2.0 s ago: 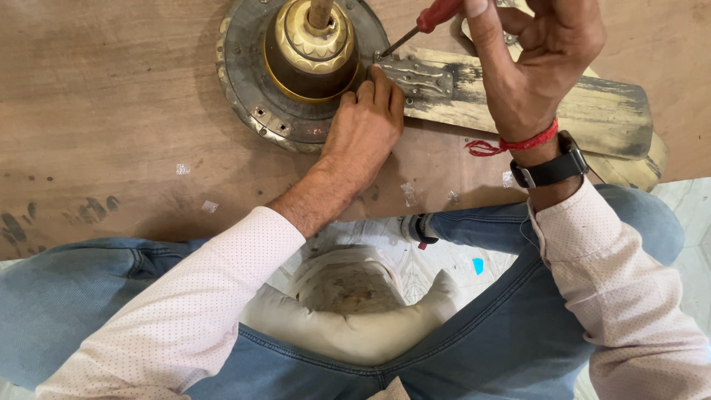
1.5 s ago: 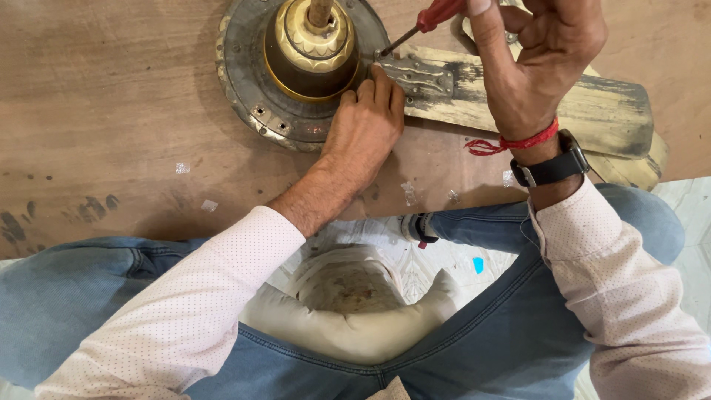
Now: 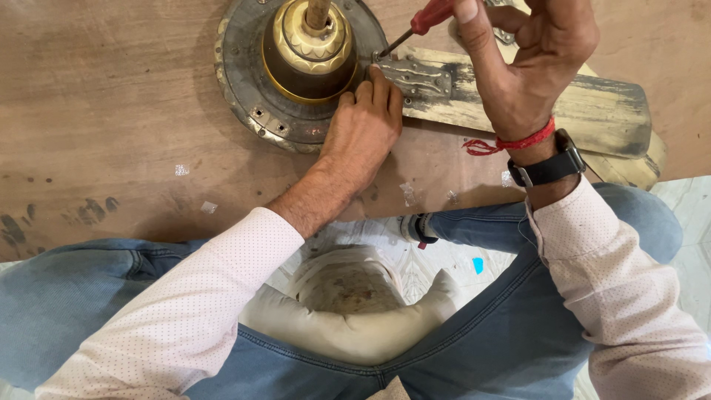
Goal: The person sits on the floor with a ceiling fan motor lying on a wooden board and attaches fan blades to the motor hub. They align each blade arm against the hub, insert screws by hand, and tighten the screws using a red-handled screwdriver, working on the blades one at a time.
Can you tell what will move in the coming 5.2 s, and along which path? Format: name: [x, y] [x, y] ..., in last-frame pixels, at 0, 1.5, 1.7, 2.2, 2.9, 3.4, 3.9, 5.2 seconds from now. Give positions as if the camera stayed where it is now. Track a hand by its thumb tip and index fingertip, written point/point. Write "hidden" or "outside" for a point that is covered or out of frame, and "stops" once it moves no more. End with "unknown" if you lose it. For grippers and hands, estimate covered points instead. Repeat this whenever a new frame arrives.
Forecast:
red-handled screwdriver: [424, 21] [423, 18] [423, 20] [426, 20] [435, 12] [447, 7] [458, 5] [458, 7]
right hand: [469, 6]/outside [476, 8]/outside [470, 1]/outside outside outside outside outside outside

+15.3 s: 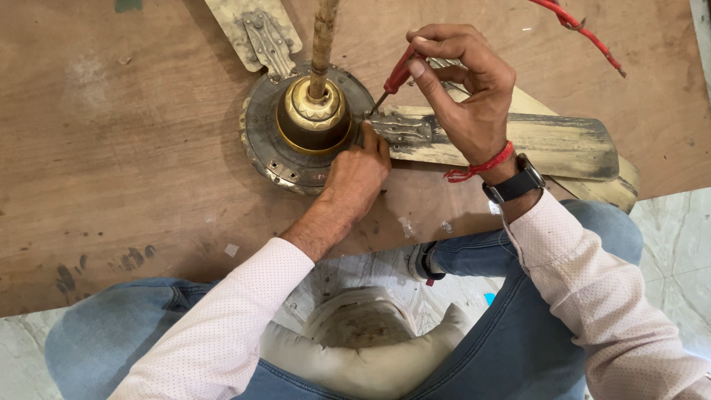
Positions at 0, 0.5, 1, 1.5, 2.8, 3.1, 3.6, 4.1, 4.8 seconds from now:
right hand: [412, 66]/[417, 46] [410, 68]/[413, 42] [409, 70]/[414, 44] [410, 70]/[416, 44] [415, 62]/[424, 46] [414, 63]/[423, 47] [413, 65]/[425, 54] stops

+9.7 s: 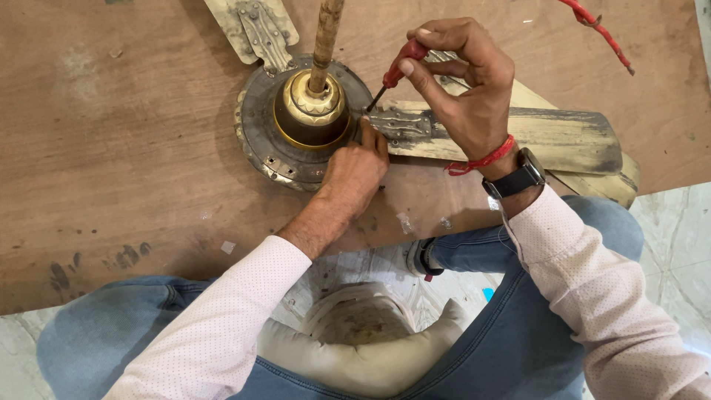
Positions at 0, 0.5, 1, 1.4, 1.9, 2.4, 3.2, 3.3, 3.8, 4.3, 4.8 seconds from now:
red-handled screwdriver: [396, 72] [396, 72] [396, 71] [395, 70] [395, 71] [396, 73] [396, 74] [400, 71] [391, 71] [387, 73] [514, 4]
right hand: [407, 64]/[422, 40] [406, 62]/[422, 35] [406, 62]/[423, 37] [404, 67]/[426, 46] [409, 65]/[428, 36] [401, 67]/[427, 41] [403, 66]/[406, 35] [402, 58]/[407, 31] [393, 58]/[396, 46] [389, 59]/[392, 46] outside

